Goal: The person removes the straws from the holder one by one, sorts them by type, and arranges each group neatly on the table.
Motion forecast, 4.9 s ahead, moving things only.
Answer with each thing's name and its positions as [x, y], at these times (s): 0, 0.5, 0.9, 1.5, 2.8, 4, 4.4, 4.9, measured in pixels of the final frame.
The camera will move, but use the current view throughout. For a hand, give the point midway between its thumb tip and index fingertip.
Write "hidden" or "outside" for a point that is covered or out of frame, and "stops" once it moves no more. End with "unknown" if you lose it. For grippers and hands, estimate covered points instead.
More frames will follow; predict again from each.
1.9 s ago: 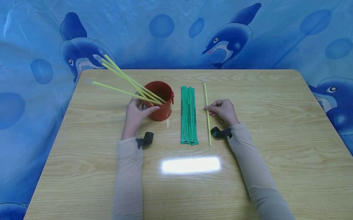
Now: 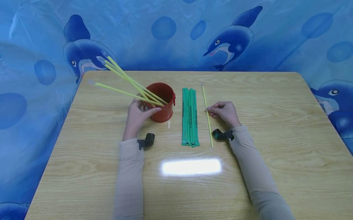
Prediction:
yellow wrapped straw: [130, 94] [130, 94] [130, 94] [130, 94] [130, 96] [135, 85] [142, 84] [163, 80]
right hand: [212, 109] [210, 103] [187, 99] [156, 94] [146, 101] [149, 99] [153, 97] [165, 93]

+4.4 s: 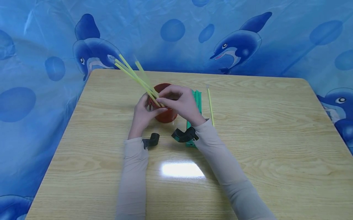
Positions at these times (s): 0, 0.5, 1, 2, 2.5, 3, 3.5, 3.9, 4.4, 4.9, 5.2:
yellow wrapped straw: [150, 84] [171, 81] [194, 77] [236, 64] [236, 66] [234, 73] [231, 88] [229, 99] [222, 109] [220, 114] [218, 115]
right hand: [161, 98] [173, 94] [187, 90] [216, 82] [222, 82] [228, 86] [231, 95] [230, 103] [224, 109] [223, 112] [222, 114]

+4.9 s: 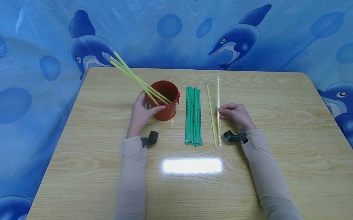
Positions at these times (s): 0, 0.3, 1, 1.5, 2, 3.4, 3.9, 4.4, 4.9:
yellow wrapped straw: [219, 111] [218, 113] [216, 114] [216, 115] [216, 115] [216, 116] [211, 115] stops
right hand: [222, 109] [221, 111] [220, 111] [220, 111] [219, 111] [218, 111] [218, 110] [210, 105] [194, 98]

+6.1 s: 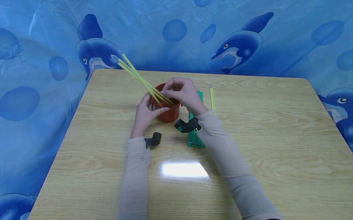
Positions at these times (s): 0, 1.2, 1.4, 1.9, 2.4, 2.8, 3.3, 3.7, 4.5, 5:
yellow wrapped straw: [142, 80] [140, 83] [140, 84] [140, 85] [143, 82] [145, 80] [154, 72] [161, 66] [185, 57] [208, 52]
right hand: [165, 91] [153, 94] [153, 95] [154, 96] [155, 94] [156, 93] [161, 87] [167, 83] [184, 76] [198, 72]

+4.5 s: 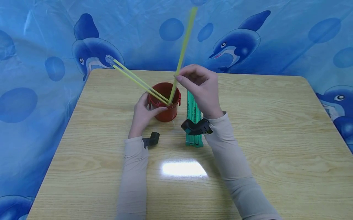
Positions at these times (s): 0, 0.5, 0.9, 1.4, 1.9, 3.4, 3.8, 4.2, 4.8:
yellow wrapped straw: [182, 56] [204, 50] [220, 51] [224, 65] [221, 77] [223, 112] [219, 114] [218, 115] [217, 117]
right hand: [181, 75] [195, 71] [208, 72] [217, 80] [220, 87] [226, 109] [223, 110] stops

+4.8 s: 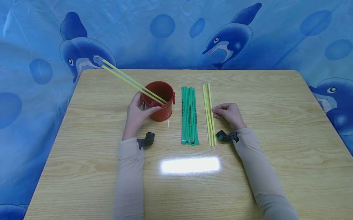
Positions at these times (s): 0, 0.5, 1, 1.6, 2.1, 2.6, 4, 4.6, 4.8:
right hand: [216, 109] [215, 110] [216, 110] [216, 110] [216, 110] [216, 109] [217, 107] [199, 98] [190, 93]

